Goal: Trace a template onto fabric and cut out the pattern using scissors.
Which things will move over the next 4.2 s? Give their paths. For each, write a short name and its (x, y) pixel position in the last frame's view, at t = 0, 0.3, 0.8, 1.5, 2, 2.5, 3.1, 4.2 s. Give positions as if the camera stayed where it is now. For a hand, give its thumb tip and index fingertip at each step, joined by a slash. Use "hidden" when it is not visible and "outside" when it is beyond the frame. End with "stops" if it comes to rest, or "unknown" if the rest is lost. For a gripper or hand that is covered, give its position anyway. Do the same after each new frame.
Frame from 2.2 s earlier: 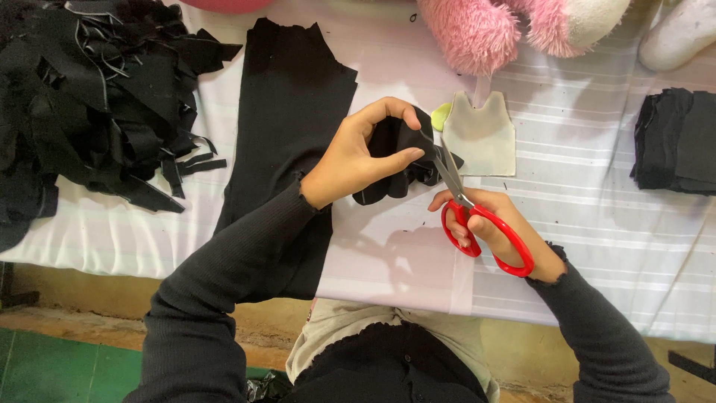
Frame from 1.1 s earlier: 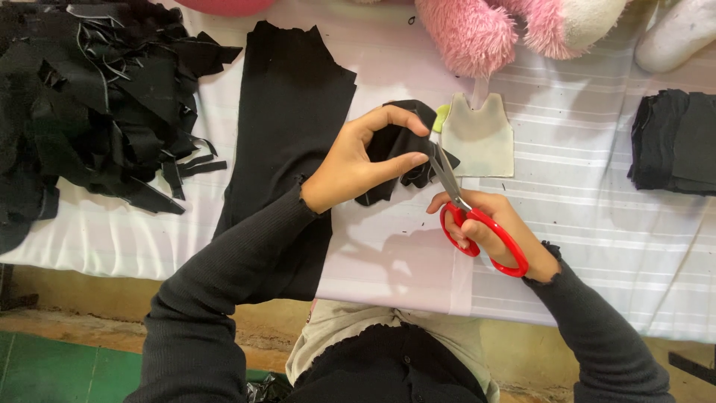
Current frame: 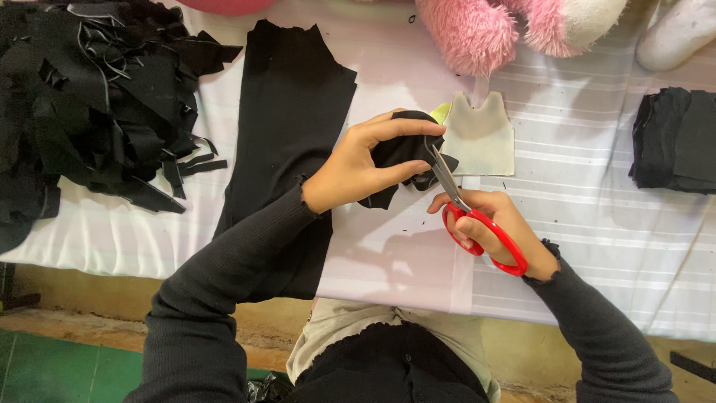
small black fabric piece with chalk outline: (403, 152) (403, 150) (403, 151) (403, 150) (405, 150) (415, 165) (406, 163) (408, 159)
left hand: (425, 165)/(437, 126) (422, 162)/(435, 120) (421, 162)/(435, 120) (424, 161)/(436, 115) (428, 162)/(438, 110) (442, 183)/(449, 111) (427, 152)/(433, 136) (431, 161)/(436, 107)
right hand: (456, 224)/(434, 214) (456, 222)/(436, 215) (457, 220)/(443, 219) (458, 214)/(446, 222) (473, 237)/(430, 221) (464, 232)/(430, 221) (459, 221)/(440, 220) (460, 212)/(442, 219)

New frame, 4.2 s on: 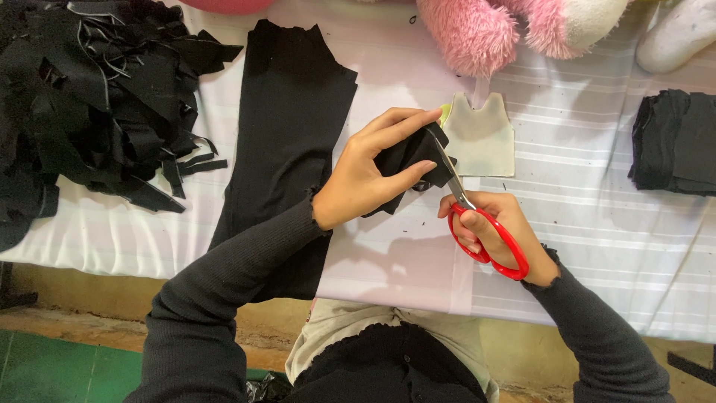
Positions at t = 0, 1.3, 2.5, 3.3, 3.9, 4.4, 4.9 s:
left hand: (432, 162)/(437, 108) (445, 179)/(444, 112) (406, 132)/(395, 97) (432, 158)/(437, 126) (438, 168)/(445, 124) (435, 171)/(445, 124) (434, 173)/(446, 124)
right hand: (460, 213)/(442, 219) (461, 216)/(436, 218) (458, 225)/(432, 224) (462, 230)/(433, 222) (456, 218)/(437, 222) stops

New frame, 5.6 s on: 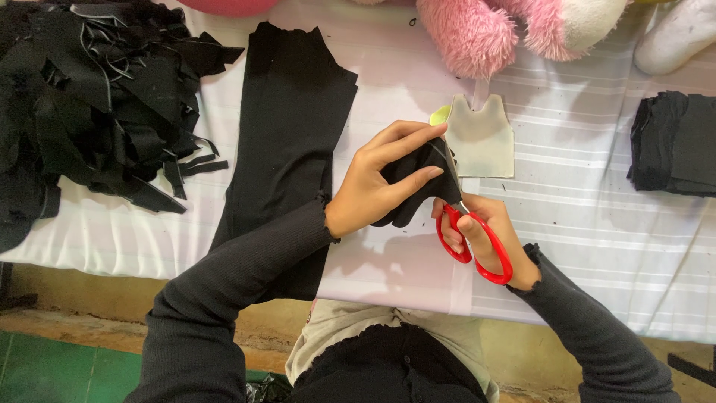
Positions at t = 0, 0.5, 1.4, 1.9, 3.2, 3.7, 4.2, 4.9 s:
red-handled scissors: (463, 209) (462, 209) (479, 199) (479, 198) (471, 197) (465, 199) (464, 199) (459, 200)
small black fabric piece with chalk outline: (416, 170) (417, 170) (433, 156) (426, 142) (425, 153) (422, 150) stops
left hand: (437, 170)/(442, 123) (435, 165)/(436, 119) (422, 167)/(421, 103) (399, 115)/(403, 114) (431, 164)/(443, 141) (417, 146)/(439, 142) (422, 160)/(441, 158) (414, 151)/(433, 148)
right hand: (457, 216)/(435, 224) (455, 215)/(442, 229) (476, 196)/(449, 205) (474, 194)/(448, 204) (465, 194)/(441, 207) (460, 197)/(439, 211) (460, 197)/(437, 210) (456, 200)/(433, 216)

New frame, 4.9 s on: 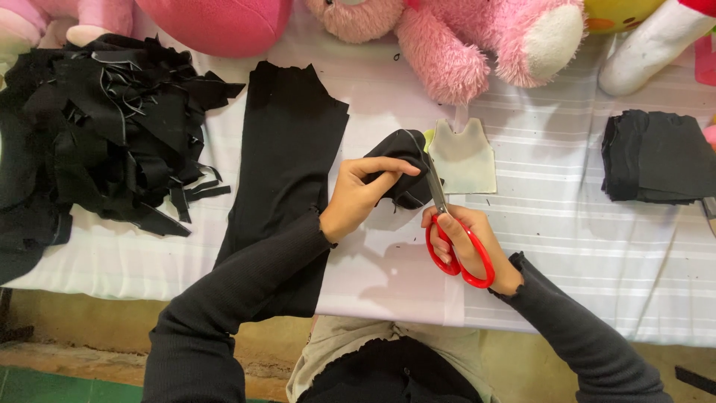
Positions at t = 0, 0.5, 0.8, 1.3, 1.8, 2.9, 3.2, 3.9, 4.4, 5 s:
red-handled scissors: (444, 215) (445, 214) (444, 214) (442, 222) (438, 227) (459, 207) stops
small black fabric piece with chalk outline: (403, 166) (403, 167) (402, 167) (399, 169) (394, 163) (401, 184) (403, 190) (414, 189) (415, 190) (410, 194)
left hand: (399, 171)/(416, 168) (399, 173)/(417, 169) (400, 171)/(417, 167) (410, 169)/(419, 162) (402, 160)/(409, 143) (409, 214)/(445, 186) (421, 224)/(446, 178) (430, 209)/(444, 174) (415, 190)/(431, 197) (411, 185)/(429, 180)
right hand: (440, 214)/(421, 231) (440, 212)/(422, 228) (442, 213)/(422, 227) (435, 228)/(420, 237) (439, 239)/(412, 242) (439, 216)/(431, 193) (440, 212)/(432, 206) stops

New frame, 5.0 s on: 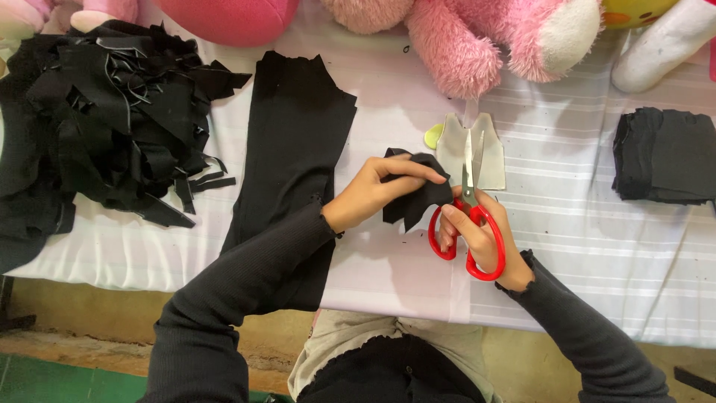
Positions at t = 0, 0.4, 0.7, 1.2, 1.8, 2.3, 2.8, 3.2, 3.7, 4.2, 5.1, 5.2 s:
red-handled scissors: (469, 203) (469, 203) (461, 207) (447, 221) (453, 217) (453, 215) (454, 214) stops
small black fabric piece with chalk outline: (417, 189) (416, 183) (416, 170) (402, 152) (409, 159) (409, 162) (409, 161) (406, 159) (406, 160) (405, 159) (418, 166) (419, 166)
left hand: (419, 180)/(436, 175) (421, 185)/(438, 185) (426, 184)/(436, 146) (401, 152)/(404, 109) (423, 166)/(426, 127) (420, 167)/(432, 151) (424, 168)/(432, 142) (420, 167)/(421, 132) (422, 170)/(421, 132) (420, 168)/(416, 128) (433, 185)/(431, 143) (433, 188)/(434, 146)
right hand: (446, 207)/(438, 203) (446, 207)/(440, 202) (446, 213)/(435, 210) (448, 231)/(421, 236) (452, 228)/(423, 229) (447, 222)/(426, 226) (448, 218)/(429, 225) (449, 216)/(430, 223) (449, 216)/(431, 223) (450, 215)/(432, 223) (465, 225)/(433, 225) (463, 224)/(434, 224)

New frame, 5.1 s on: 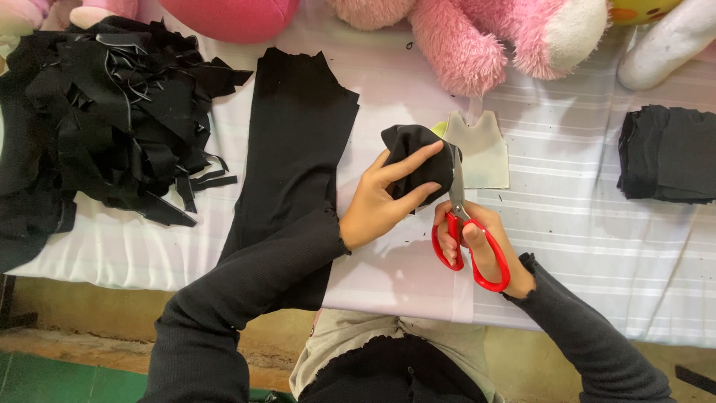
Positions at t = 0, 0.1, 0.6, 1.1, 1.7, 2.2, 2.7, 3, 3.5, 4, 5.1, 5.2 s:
left hand: (435, 185)/(433, 142) (435, 188)/(436, 145) (429, 179)/(434, 148) (430, 180)/(426, 138) (431, 178)/(425, 136) (429, 178)/(424, 134) (445, 198)/(444, 151) (439, 192)/(440, 149) (433, 181)/(438, 148) (432, 179)/(429, 137) stops
right hand: (467, 225)/(435, 225) (465, 224)/(436, 223) (463, 223)/(433, 224) (463, 220)/(435, 223) (457, 214)/(436, 225) (459, 219)/(436, 225) (472, 219)/(439, 223) (470, 214)/(439, 222) (467, 216)/(436, 223) (469, 211)/(438, 222) (461, 212)/(441, 224) (467, 218)/(439, 225)

